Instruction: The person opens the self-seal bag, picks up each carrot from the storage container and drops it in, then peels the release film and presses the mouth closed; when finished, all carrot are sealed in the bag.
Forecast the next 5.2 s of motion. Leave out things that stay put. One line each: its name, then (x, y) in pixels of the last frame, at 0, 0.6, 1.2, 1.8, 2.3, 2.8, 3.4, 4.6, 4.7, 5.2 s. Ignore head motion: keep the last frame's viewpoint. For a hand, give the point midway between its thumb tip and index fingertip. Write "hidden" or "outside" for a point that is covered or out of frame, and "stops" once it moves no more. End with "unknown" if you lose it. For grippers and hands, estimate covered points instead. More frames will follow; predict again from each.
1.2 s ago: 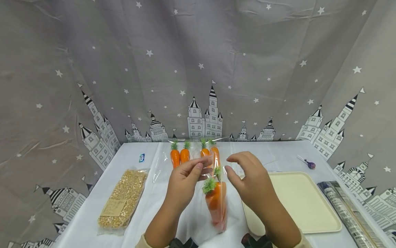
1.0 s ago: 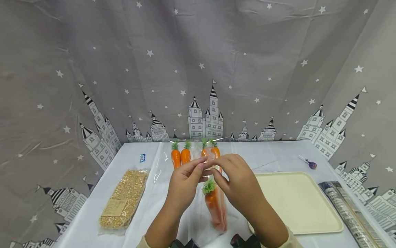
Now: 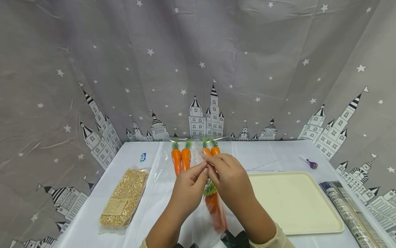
clear self-seal bag with two carrots: (213, 200) (213, 200) (214, 200) (215, 199) (216, 199) (217, 199) (217, 201) (220, 205) stops
thin release film strip: hidden hidden hidden hidden (217, 159) (221, 158) (226, 157) (234, 154) (235, 154) (240, 154)
left hand: (202, 163) (202, 164) (204, 164) (205, 164) (206, 164) (206, 165) (208, 171) (214, 181) (215, 182) (215, 184)
right hand: (199, 161) (201, 161) (204, 161) (207, 161) (212, 156) (219, 151) (225, 145) (232, 136) (233, 136) (240, 139)

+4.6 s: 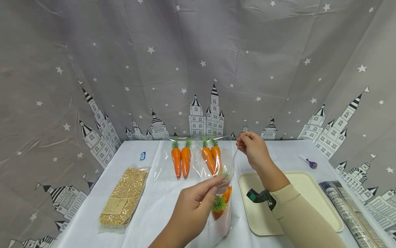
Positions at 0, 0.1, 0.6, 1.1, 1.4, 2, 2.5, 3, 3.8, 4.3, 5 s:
thin release film strip: (235, 154) (236, 153) (241, 154) (245, 159) (246, 159) (252, 164) (259, 165) (262, 165) stops
left hand: (216, 181) (216, 182) (217, 184) (216, 187) (215, 186) (212, 184) (210, 183) (205, 180) (203, 178) (197, 175) (176, 168)
right hand: (233, 136) (234, 136) (240, 139) (246, 142) (249, 142) (259, 148) (268, 153) (274, 156) (233, 161) (224, 169) (226, 168)

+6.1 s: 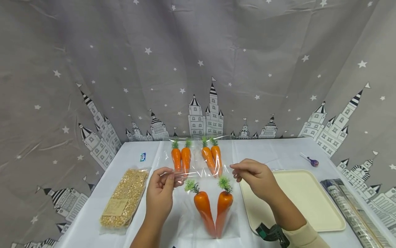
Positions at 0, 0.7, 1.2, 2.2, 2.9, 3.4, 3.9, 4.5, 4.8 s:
left hand: (166, 172) (169, 176) (170, 174) (179, 175) (183, 180) (186, 184) (185, 184) (184, 183) (182, 180)
right hand: (226, 169) (229, 175) (229, 174) (231, 168) (206, 176) (188, 184) (201, 185) (220, 179) (222, 175)

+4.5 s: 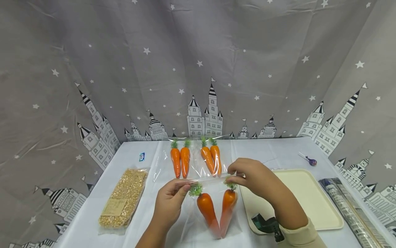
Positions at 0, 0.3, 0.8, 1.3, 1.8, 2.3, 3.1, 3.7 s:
clear self-seal bag with two carrots: (216, 206) (214, 206) (213, 206) (212, 205) (199, 197) (181, 201) (168, 202) (169, 202)
left hand: (184, 183) (181, 180) (193, 199) (197, 203) (184, 196) (168, 196) (154, 195) (148, 191)
right hand: (220, 178) (222, 175) (221, 175) (218, 170) (199, 196) (182, 203) (171, 206) (177, 203)

